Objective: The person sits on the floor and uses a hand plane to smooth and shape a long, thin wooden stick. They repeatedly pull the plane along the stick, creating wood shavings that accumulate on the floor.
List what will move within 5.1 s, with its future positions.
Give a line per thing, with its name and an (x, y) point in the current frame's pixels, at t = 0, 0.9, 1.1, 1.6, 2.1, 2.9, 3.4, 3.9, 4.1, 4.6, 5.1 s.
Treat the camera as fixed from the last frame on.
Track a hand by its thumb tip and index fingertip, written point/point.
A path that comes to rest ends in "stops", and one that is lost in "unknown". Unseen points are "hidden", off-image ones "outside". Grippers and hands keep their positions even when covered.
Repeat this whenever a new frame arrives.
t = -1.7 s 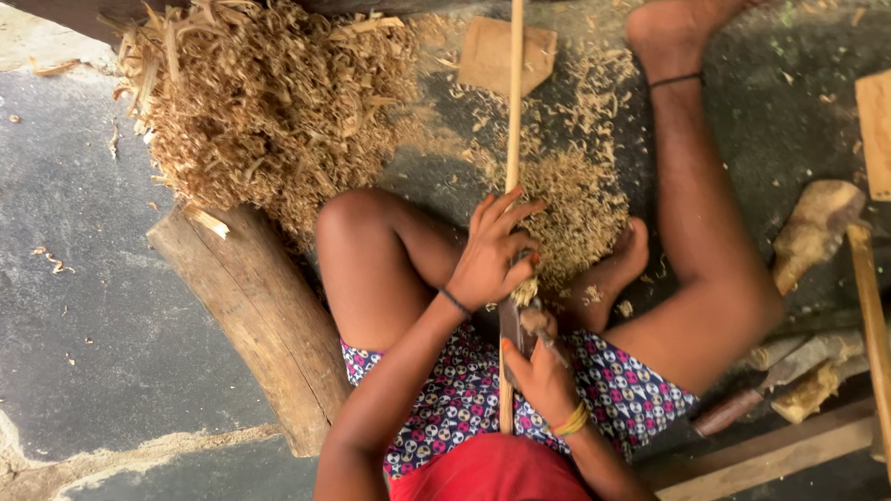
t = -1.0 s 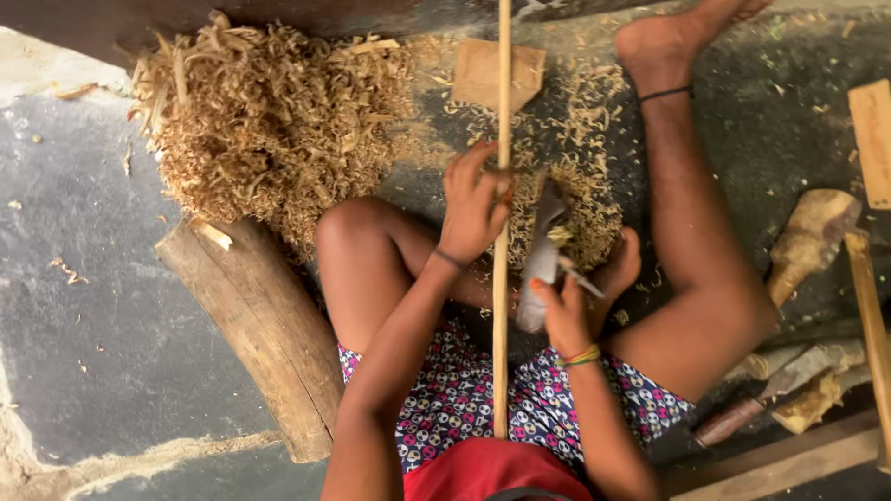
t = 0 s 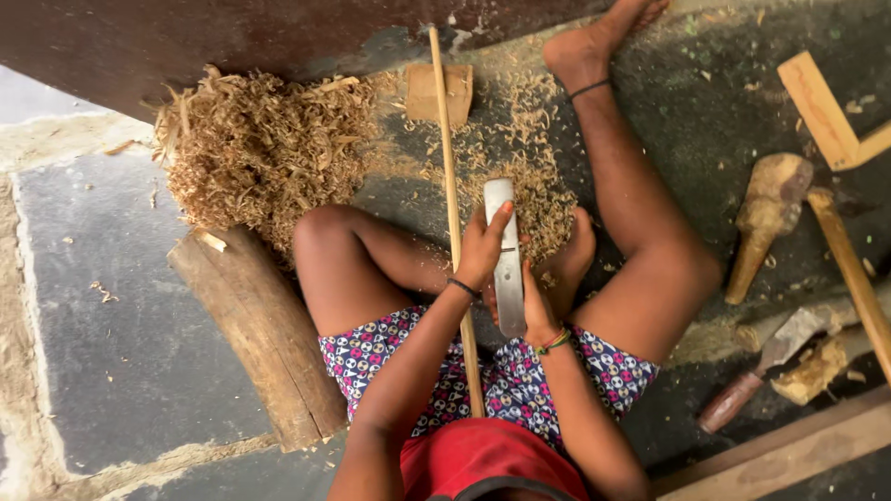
metal hand plane: (505, 257) (540, 255) (544, 257) (544, 276) (498, 306) (516, 307) (531, 303) (528, 299) (528, 294) (537, 302) (474, 282)
left hand: (506, 207)/(500, 201) (519, 222)/(510, 201) (523, 235)/(529, 238) (527, 296)/(527, 256) (496, 363)/(468, 320) (508, 314)/(493, 292) (493, 287)/(495, 277) (490, 331)/(483, 284) (491, 346)/(496, 295) (491, 345)/(462, 300) (489, 371)/(435, 312)
right hand: (530, 261)/(490, 282) (571, 266)/(505, 276) (574, 267)/(508, 279) (579, 284)/(502, 298) (501, 330)/(525, 263) (530, 269)/(541, 234) (561, 252)/(561, 228) (577, 246)/(560, 226) (567, 244)/(554, 226) (579, 246)/(560, 230) (485, 240)/(467, 231)

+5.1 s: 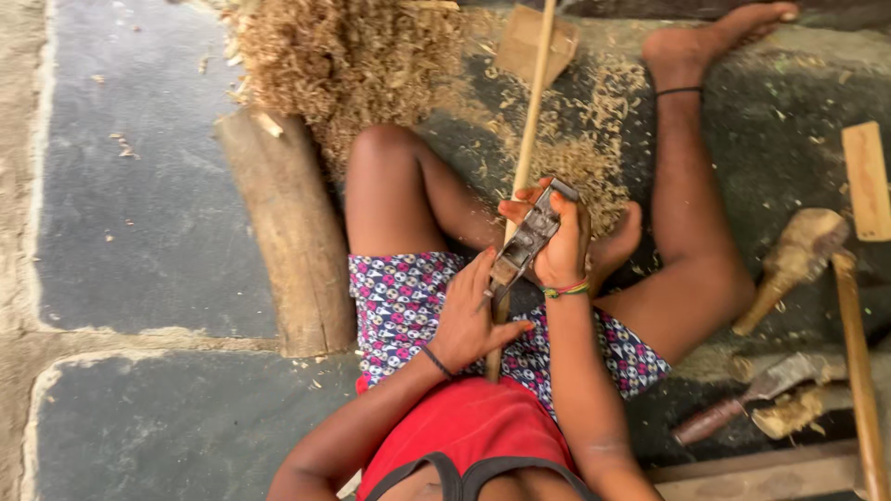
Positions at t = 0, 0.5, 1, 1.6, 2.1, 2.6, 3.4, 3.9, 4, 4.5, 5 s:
metal hand plane: (530, 235) (518, 244) (503, 263) (508, 252) (513, 223) (529, 196) (515, 205) (513, 190) (514, 175) (510, 266) (509, 167)
left hand: (526, 321)/(492, 250) (518, 300)/(496, 272) (512, 309)/(484, 287) (520, 287)/(498, 254) (529, 249)/(512, 227) (539, 226)/(520, 202) (530, 250)/(497, 190) (516, 244)/(488, 185) (520, 222)/(488, 166) (505, 313)/(486, 248) (513, 206)/(486, 159)
right hand: (556, 196)/(540, 183) (546, 172)/(560, 148) (485, 224)/(508, 180) (499, 205)/(507, 157) (506, 169)/(509, 129) (520, 156)/(537, 101) (509, 154)/(513, 115) (504, 151)/(518, 97) (504, 128)/(518, 73) (511, 206)/(522, 168) (499, 105)/(501, 68)

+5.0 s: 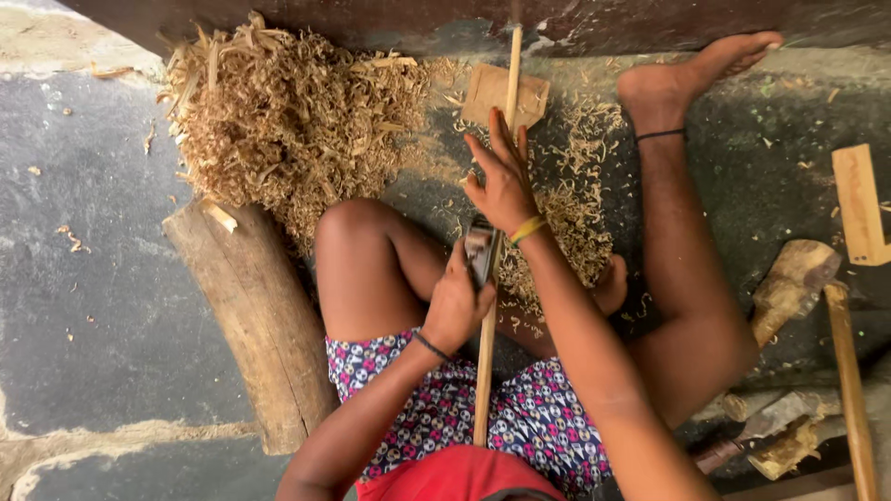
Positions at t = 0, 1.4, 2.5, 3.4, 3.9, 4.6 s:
metal hand plane: (483, 242) (486, 332) (489, 346) (493, 296) (496, 282) (500, 343)
left hand: (491, 286)/(459, 236) (480, 384)/(458, 326) (480, 400)/(460, 341) (482, 345)/(462, 285) (487, 344)/(469, 290) (490, 400)/(475, 338)
right hand: (468, 175)/(466, 139) (476, 272)/(478, 281) (484, 288)/(484, 299) (499, 224)/(499, 232) (496, 230)/(496, 240) (515, 284)/(511, 289)

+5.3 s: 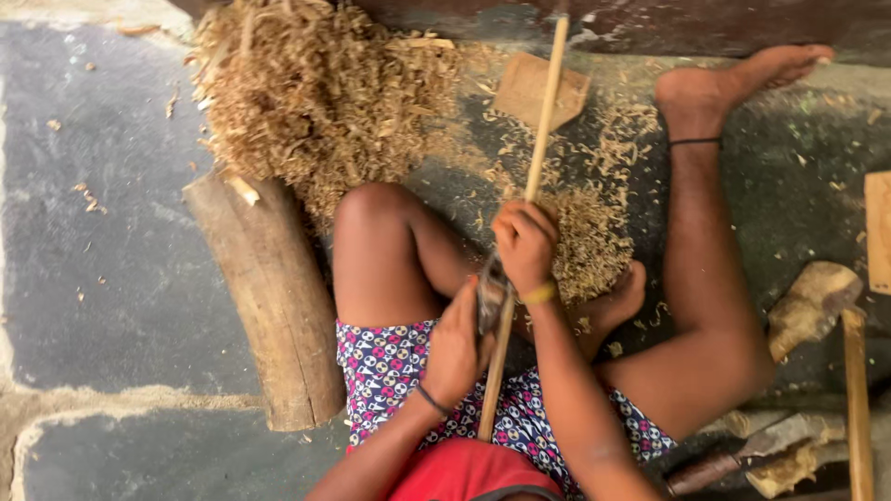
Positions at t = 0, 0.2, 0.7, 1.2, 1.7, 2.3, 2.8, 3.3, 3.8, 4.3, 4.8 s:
metal hand plane: (496, 283) (510, 318) (505, 263) (515, 321) (504, 231) (498, 305) (503, 229) (500, 288) (498, 265) (508, 247) (518, 302)
left hand: (487, 329)/(470, 273) (496, 363)/(485, 307) (505, 295)/(484, 250) (503, 355)/(492, 310) (493, 269)/(478, 224) (488, 338)/(477, 289) (495, 269)/(481, 219) (488, 321)/(481, 272) (491, 303)/(477, 255) (499, 280)/(485, 233) (504, 337)/(495, 288)
right hand: (505, 211)/(503, 217) (529, 250)/(524, 258) (527, 191)/(519, 201) (543, 262)/(537, 266) (522, 161)/(518, 170) (522, 240)/(517, 249) (526, 157)/(521, 177) (525, 219)/(520, 229) (518, 196)/(515, 206) (533, 173)/(529, 189) (549, 241)/(542, 249)

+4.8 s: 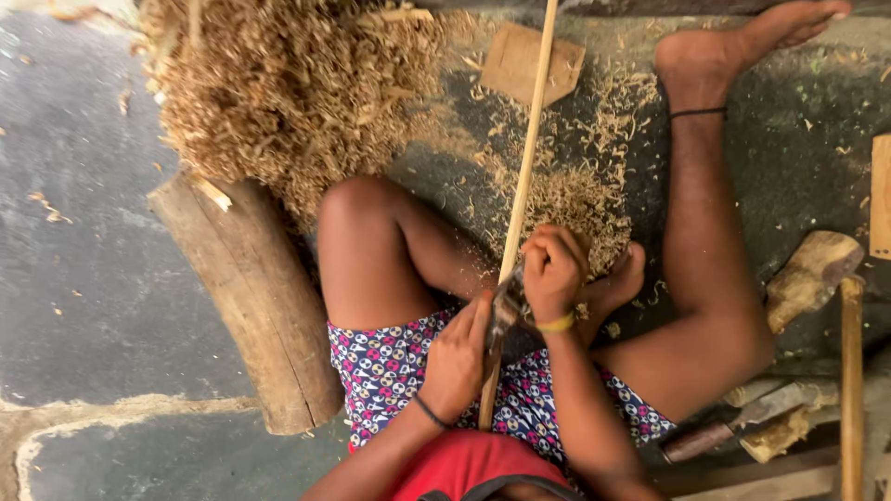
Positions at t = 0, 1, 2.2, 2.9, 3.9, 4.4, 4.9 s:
metal hand plane: (508, 303) (522, 282) (557, 314) (607, 359) (576, 363) (534, 391) (527, 372)
left hand: (495, 338)/(484, 290) (503, 335)/(483, 308) (507, 328)/(559, 361) (579, 405)/(566, 368) (557, 434)/(537, 378) (534, 417)/(515, 388) (517, 392)/(504, 384)
right hand: (539, 239)/(532, 246) (607, 260)/(626, 234) (610, 357)/(594, 322) (668, 374)/(640, 300) (593, 351)/(554, 329) (559, 466)/(553, 364) (523, 385)/(518, 358)

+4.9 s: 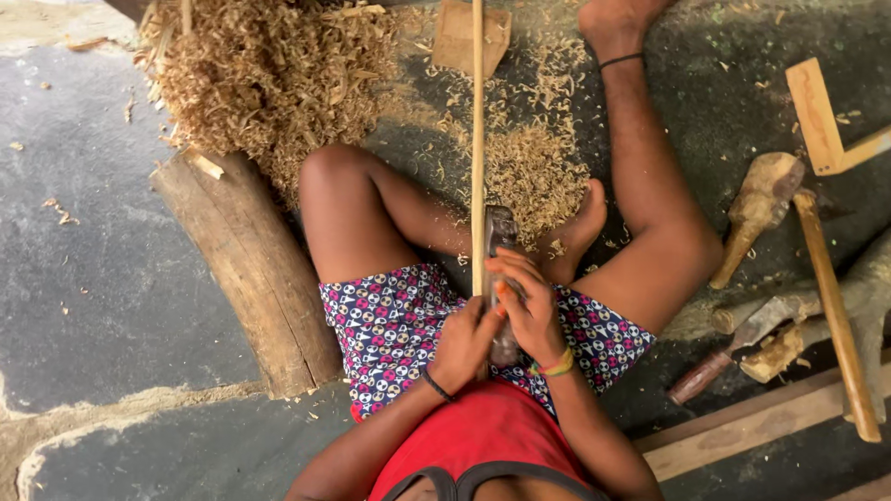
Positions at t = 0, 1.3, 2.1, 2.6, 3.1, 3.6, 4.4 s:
metal hand plane: (503, 284) (484, 264) (489, 156) (485, 220) (485, 158) (487, 203) (485, 221)
left hand: (499, 309)/(488, 313) (505, 357)/(476, 261) (519, 241)/(478, 161) (511, 297)/(478, 223) (515, 242)/(473, 163) (516, 282)/(481, 212) (514, 312)/(479, 239)
right hand: (496, 283)/(490, 266) (477, 270)/(475, 258) (490, 158)/(482, 152) (491, 217)/(481, 210) (487, 156)/(480, 150) (497, 201)/(483, 198) (495, 225)/(483, 223)

